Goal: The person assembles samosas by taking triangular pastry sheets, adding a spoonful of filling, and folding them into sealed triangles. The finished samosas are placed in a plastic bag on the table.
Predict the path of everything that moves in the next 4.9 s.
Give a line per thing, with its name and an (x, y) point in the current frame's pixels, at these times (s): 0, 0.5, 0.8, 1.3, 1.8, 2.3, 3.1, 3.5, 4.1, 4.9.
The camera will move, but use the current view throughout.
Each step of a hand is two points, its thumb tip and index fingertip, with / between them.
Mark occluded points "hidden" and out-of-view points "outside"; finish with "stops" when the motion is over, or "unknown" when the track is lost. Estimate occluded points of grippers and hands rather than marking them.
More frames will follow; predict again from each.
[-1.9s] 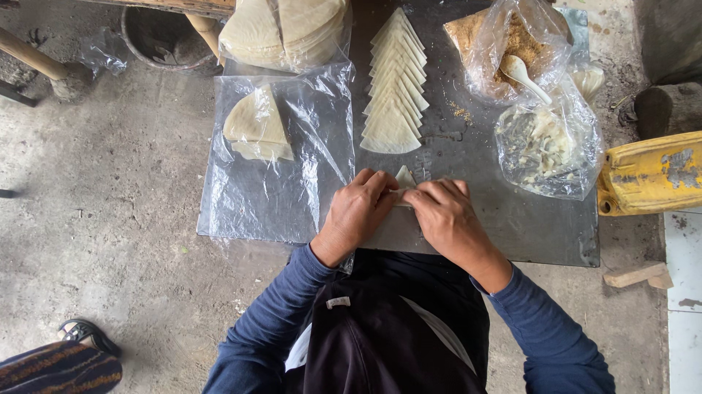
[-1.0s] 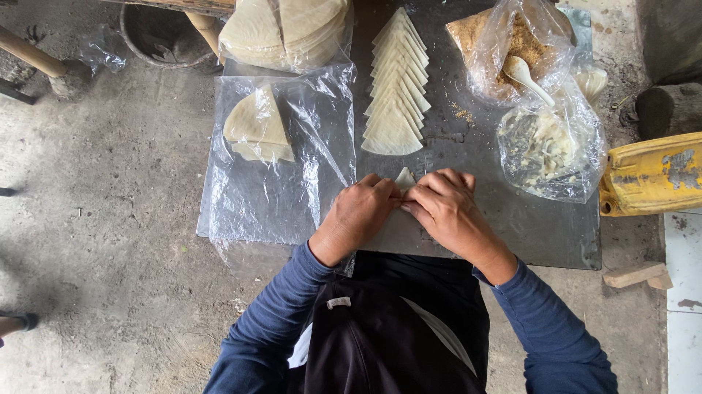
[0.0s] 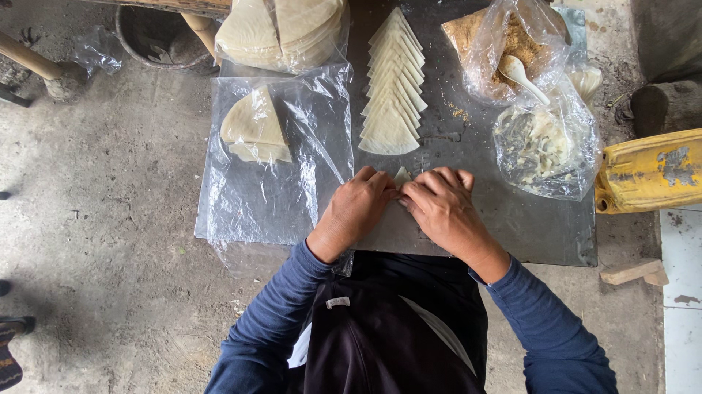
rolled pastry wrapper: (399, 186) (400, 187) (399, 187) (395, 182) (395, 181) (395, 174) (404, 178) (420, 193) hidden hidden
left hand: (392, 192)/(388, 186) (394, 194)/(388, 188) (395, 194)/(388, 188) (387, 187)/(387, 177) (384, 187)/(386, 180) (377, 183)/(384, 169) (391, 183)/(390, 168) (373, 158)/(370, 148) (369, 155)/(360, 147) (369, 145)/(362, 140)
right hand: (401, 204)/(404, 193) (401, 203)/(403, 191) (401, 200)/(403, 188) (402, 191)/(403, 183) (402, 188)/(400, 176) (402, 192)/(400, 171) (400, 186)/(404, 171) (418, 207)/(424, 190) (399, 250)/(406, 241) (403, 228)/(404, 204)

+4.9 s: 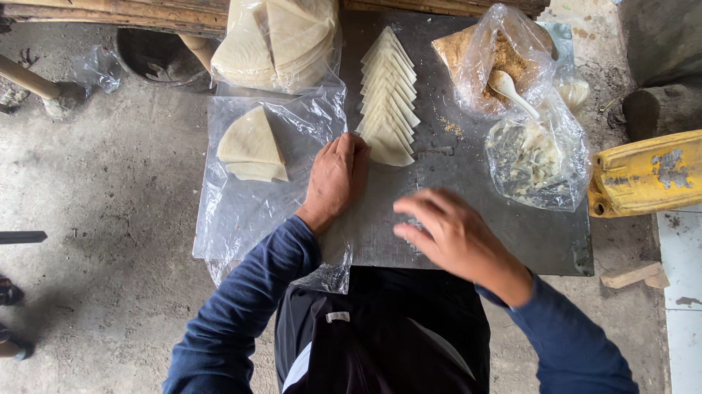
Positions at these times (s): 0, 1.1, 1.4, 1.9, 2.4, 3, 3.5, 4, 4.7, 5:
triangular pastry sheet: (387, 148) (447, 126) (389, 198) (391, 210) stops
white plastic spoon: (511, 92) (511, 92) (511, 92) (511, 92) (512, 93) (510, 92) (531, 87) (435, 191) (401, 209) (403, 211)
left hand: (365, 152)/(358, 146) (368, 158)/(371, 146) (367, 161)/(373, 135) (368, 161)/(368, 142) (383, 229)/(363, 223) (375, 221)/(363, 213) (374, 222)/(362, 203) (366, 215)/(359, 204) (364, 213)/(360, 210) (364, 213)/(360, 210)
right hand: (399, 234)/(400, 210) (458, 121)/(461, 118) (395, 218)/(390, 205) (398, 226)/(401, 205) (519, 111)/(530, 108) (525, 105)/(526, 109) (557, 99)/(551, 103) (473, 201)/(467, 202) (430, 227)/(429, 217) (433, 230)/(432, 220)

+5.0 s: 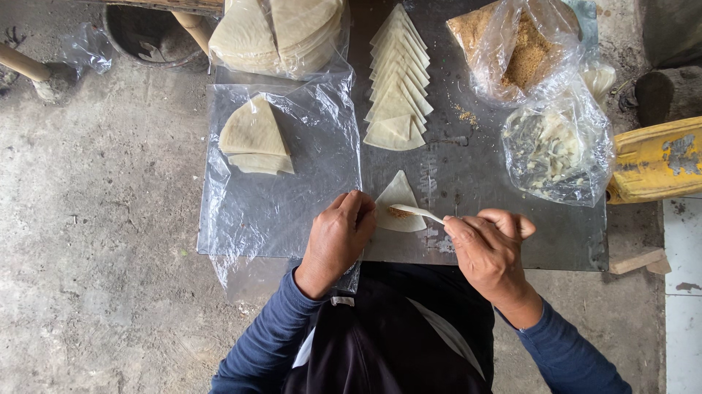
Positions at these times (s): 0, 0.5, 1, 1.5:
white plastic spoon: (416, 211) (417, 212) (423, 206) (559, 72)
right hand: (445, 228)/(444, 217) (444, 230)/(444, 220) (451, 224)/(454, 216) (585, 87)/(579, 83)

